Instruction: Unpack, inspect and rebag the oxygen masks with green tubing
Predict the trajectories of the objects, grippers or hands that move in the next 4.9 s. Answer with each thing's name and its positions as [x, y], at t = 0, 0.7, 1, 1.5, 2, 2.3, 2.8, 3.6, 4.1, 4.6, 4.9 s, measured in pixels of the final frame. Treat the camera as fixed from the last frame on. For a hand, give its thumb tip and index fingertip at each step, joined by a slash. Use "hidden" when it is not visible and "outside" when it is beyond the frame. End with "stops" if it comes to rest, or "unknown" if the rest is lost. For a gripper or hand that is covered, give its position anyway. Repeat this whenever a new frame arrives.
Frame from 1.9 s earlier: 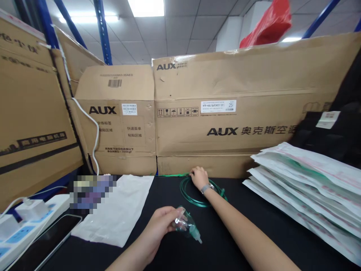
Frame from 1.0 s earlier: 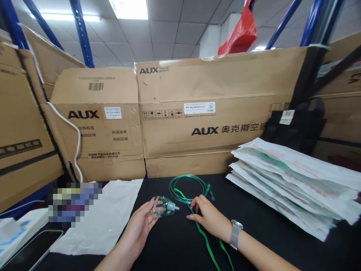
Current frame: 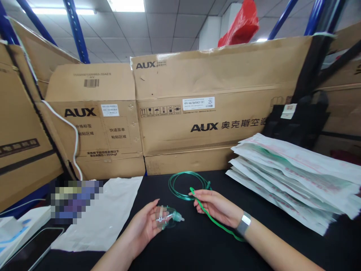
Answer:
clear green oxygen mask: [167, 218] [168, 215] [168, 218] [178, 218] [182, 229] [182, 230] [182, 234] [188, 246] [180, 244] [180, 234] [160, 204]
green elastic strap: [219, 224] [221, 234] [232, 232] [257, 229] [252, 230] [252, 230] [255, 230] [252, 229] [248, 233] [218, 245] [191, 218]
left hand: [161, 200]/[164, 207] [164, 207]/[165, 205] [164, 205]/[166, 208] [169, 208]/[171, 215] [178, 216]/[179, 224] [178, 219]/[181, 227] [179, 221]/[180, 230] [184, 230]/[184, 234] [181, 222]/[180, 231] [178, 213]/[177, 223] [156, 194]/[158, 197]
right hand: [196, 195]/[193, 195] [196, 191]/[194, 198] [199, 186]/[194, 197] [190, 200]/[190, 208] [189, 222]/[192, 231] [189, 223]/[192, 232] [188, 219]/[192, 226] [184, 226]/[192, 234] [181, 213]/[191, 227] [188, 202]/[192, 214] [186, 219]/[180, 216]

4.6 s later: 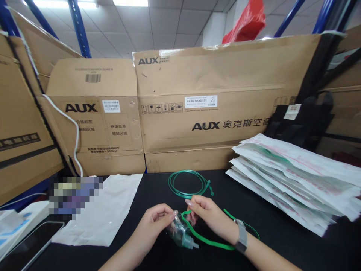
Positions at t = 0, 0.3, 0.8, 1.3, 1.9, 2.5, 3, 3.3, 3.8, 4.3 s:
clear green oxygen mask: [180, 231] [160, 201] [140, 193] [138, 191] [150, 189] [176, 207] [178, 208] stops
green elastic strap: [217, 243] [191, 216] [176, 188] [179, 179] [183, 193] [189, 233] [187, 235] stops
left hand: [178, 210]/[176, 220] [156, 192]/[158, 194] [133, 191]/[135, 184] [131, 191]/[134, 183] [146, 189]/[148, 185] [165, 205]/[169, 203] [172, 209]/[171, 203] [177, 213]/[169, 206] stops
right hand: [188, 199]/[192, 211] [186, 216]/[180, 213] [197, 195]/[200, 203] [219, 172]/[215, 173] [210, 180]/[206, 182] [190, 207]/[190, 214] [188, 206]/[187, 214] [189, 207]/[186, 217] stops

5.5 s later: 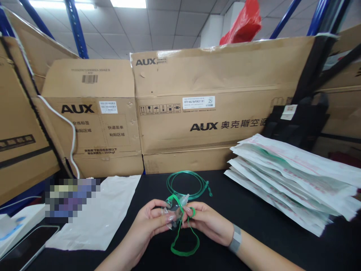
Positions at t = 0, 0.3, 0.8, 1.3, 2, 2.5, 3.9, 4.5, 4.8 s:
clear green oxygen mask: [175, 211] [175, 211] [175, 211] [182, 229] [174, 221] [169, 214] [164, 214] [168, 217] [170, 218]
green elastic strap: [184, 240] [185, 240] [185, 240] [204, 248] [204, 244] [221, 256] [192, 252] [194, 268] [195, 268]
left hand: [173, 214]/[167, 207] [174, 215]/[167, 206] [174, 215]/[168, 205] [160, 197]/[182, 228] [166, 206]/[173, 208] [161, 202]/[166, 198] [159, 200]/[164, 198] [165, 204]/[168, 206] [165, 205]/[169, 207]
right hand: [186, 210]/[184, 219] [186, 210]/[184, 219] [186, 209]/[185, 219] [194, 219]/[193, 231] [190, 199]/[187, 201] [188, 203]/[187, 208] [193, 203]/[192, 207] [190, 209]/[186, 206] [188, 207]/[192, 209]

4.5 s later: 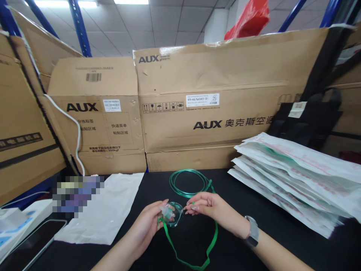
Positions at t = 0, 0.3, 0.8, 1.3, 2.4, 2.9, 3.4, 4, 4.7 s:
clear green oxygen mask: [171, 215] [173, 216] [180, 224] [184, 234] [186, 243] [186, 236] [186, 241] stops
green elastic strap: [197, 265] [199, 265] [214, 244] [219, 248] [205, 245] [209, 252] [212, 252] [211, 255] [207, 253]
left hand: [168, 201]/[171, 203] [168, 203]/[172, 205] [175, 211]/[179, 220] [184, 218]/[187, 229] [190, 229]/[190, 238] [184, 222]/[189, 232] [181, 224]/[184, 233] [179, 221]/[180, 231] [177, 222]/[179, 232]
right hand: [194, 207]/[190, 204] [191, 205]/[196, 208] [190, 206]/[197, 211] [185, 212]/[197, 221] [182, 215]/[196, 224] [187, 202]/[195, 218] [188, 213]/[190, 226] [187, 225]/[190, 228] [187, 214]/[195, 226]

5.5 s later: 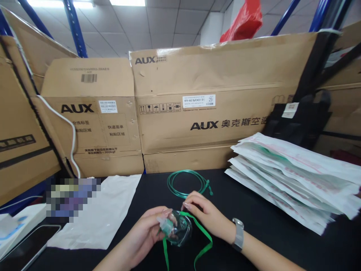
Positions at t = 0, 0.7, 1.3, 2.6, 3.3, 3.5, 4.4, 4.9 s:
clear green oxygen mask: [177, 228] [175, 225] [184, 215] [225, 170] [219, 224] [204, 203] [208, 208] [209, 213]
green elastic strap: [204, 245] [203, 244] [185, 224] [222, 178] [220, 232] [204, 206] [227, 233] [232, 238]
coiled green tubing: [187, 184] [172, 223] [178, 229] [180, 234] [173, 229] [172, 229] [171, 216] [172, 216]
left hand: [170, 213]/[172, 214] [167, 210]/[170, 210] [166, 201]/[184, 208] [159, 212]/[161, 207] [156, 208]/[157, 207] [161, 201]/[161, 204] [154, 190]/[157, 195] [147, 187]/[151, 193]
right hand: [186, 203]/[186, 210] [196, 217]/[192, 229] [181, 233]/[177, 195] [217, 168]/[220, 161] [208, 225]/[211, 223] [198, 201]/[195, 196] [200, 194]/[198, 197] [200, 200]/[197, 208]

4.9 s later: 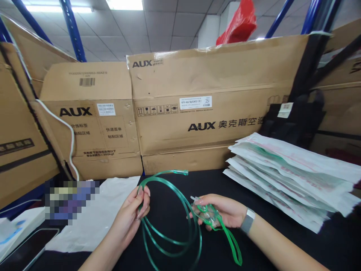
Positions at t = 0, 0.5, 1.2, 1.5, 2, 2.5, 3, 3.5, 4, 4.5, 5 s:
clear green oxygen mask: [206, 213] [207, 197] [200, 217] [203, 208] [195, 226] [195, 222] [196, 221] [196, 232] stops
green elastic strap: [229, 238] [218, 222] [221, 241] [219, 239] [215, 248] [212, 242] [217, 239] [217, 246] [217, 249] stops
coiled green tubing: [169, 217] [172, 226] [168, 232] [169, 231] [158, 239] [115, 236] [158, 247] [171, 247] stops
left hand: [145, 189]/[150, 194] [156, 197]/[159, 203] [158, 196]/[167, 212] [156, 204]/[174, 204] [173, 218]/[178, 204] [162, 199]/[164, 211] [175, 219]/[175, 233] [178, 231]/[184, 226] [177, 227]/[174, 238] stops
right hand: [198, 201]/[194, 208] [200, 193]/[193, 190] [194, 214]/[186, 214] [199, 201]/[189, 201] [191, 227]/[180, 223] [188, 216]/[180, 210] [187, 208]/[191, 213] [184, 221]/[188, 225] stops

